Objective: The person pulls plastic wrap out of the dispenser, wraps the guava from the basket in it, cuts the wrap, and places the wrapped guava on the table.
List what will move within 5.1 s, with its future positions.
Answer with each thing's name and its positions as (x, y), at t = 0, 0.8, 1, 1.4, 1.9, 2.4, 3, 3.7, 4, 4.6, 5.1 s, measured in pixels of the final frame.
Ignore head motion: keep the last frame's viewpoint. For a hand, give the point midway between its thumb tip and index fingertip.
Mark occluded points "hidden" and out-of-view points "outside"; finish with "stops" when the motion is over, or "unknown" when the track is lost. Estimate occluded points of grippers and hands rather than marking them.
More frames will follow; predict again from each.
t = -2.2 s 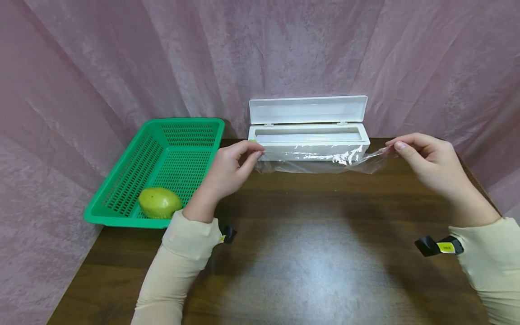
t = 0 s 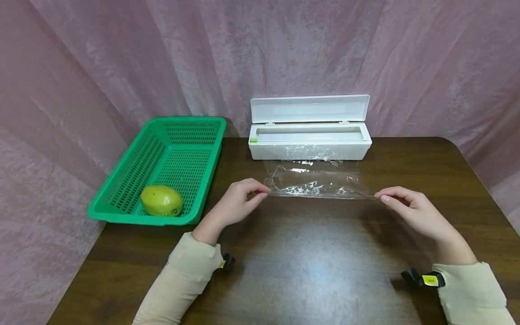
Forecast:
clear plastic wrap: (315, 178) (315, 185) (314, 187) (314, 189) (313, 192) stops
left hand: (266, 194) (267, 208) (266, 210) (265, 212) (262, 202) (250, 188) (225, 176) (203, 173) (195, 172) (175, 172) (162, 179)
right hand: (375, 198) (365, 209) (365, 213) (367, 219) stops

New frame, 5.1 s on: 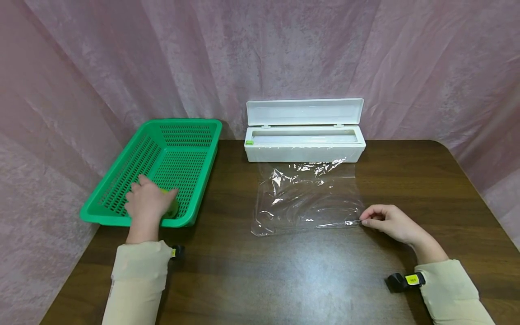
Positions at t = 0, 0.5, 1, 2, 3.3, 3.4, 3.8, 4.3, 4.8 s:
green guava: (165, 202) (166, 201) (165, 197) (165, 185) (173, 167) (174, 165) (177, 160) (180, 159) (183, 159)
left hand: (157, 181) (159, 191) (166, 194) (163, 179) (167, 164) (167, 164) (170, 159) (174, 158) (175, 157)

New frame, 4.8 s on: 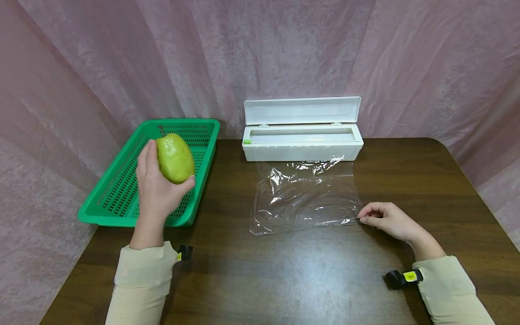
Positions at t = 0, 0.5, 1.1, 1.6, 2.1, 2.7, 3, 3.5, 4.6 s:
green guava: (175, 159) (177, 159) (183, 157) (202, 160) (223, 164) (241, 167) (251, 170) (265, 175) (294, 184)
left hand: (172, 157) (174, 157) (180, 157) (199, 160) (220, 164) (236, 168) (246, 172) (259, 176) (286, 185)

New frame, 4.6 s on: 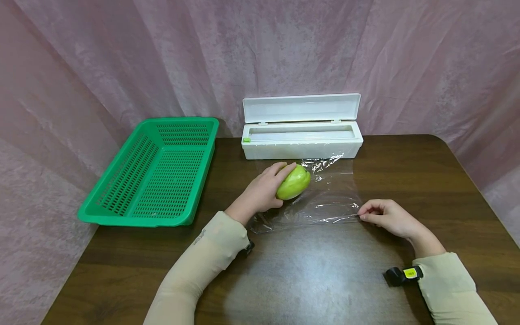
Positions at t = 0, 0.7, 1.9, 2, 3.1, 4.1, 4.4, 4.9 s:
green guava: (293, 182) (306, 184) (308, 178) stops
left hand: (286, 183) (300, 185) (303, 184) (303, 183) (273, 210) (253, 227) (252, 225) (253, 216)

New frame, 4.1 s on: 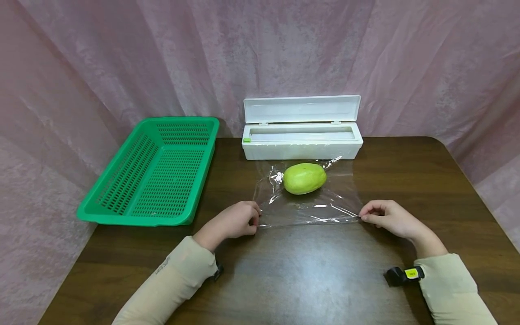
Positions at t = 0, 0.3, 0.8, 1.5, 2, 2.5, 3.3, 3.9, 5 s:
clear plastic wrap: (308, 196) (308, 196) (308, 194) (308, 183) (307, 177) stops
left hand: (252, 228) (251, 225) (253, 216) (253, 195) (250, 183) (252, 177) (252, 176) (263, 171) (299, 186)
right hand: (357, 217) (360, 219) (365, 214) (369, 188) (360, 170) (351, 163) (305, 167) (303, 167) (306, 159)

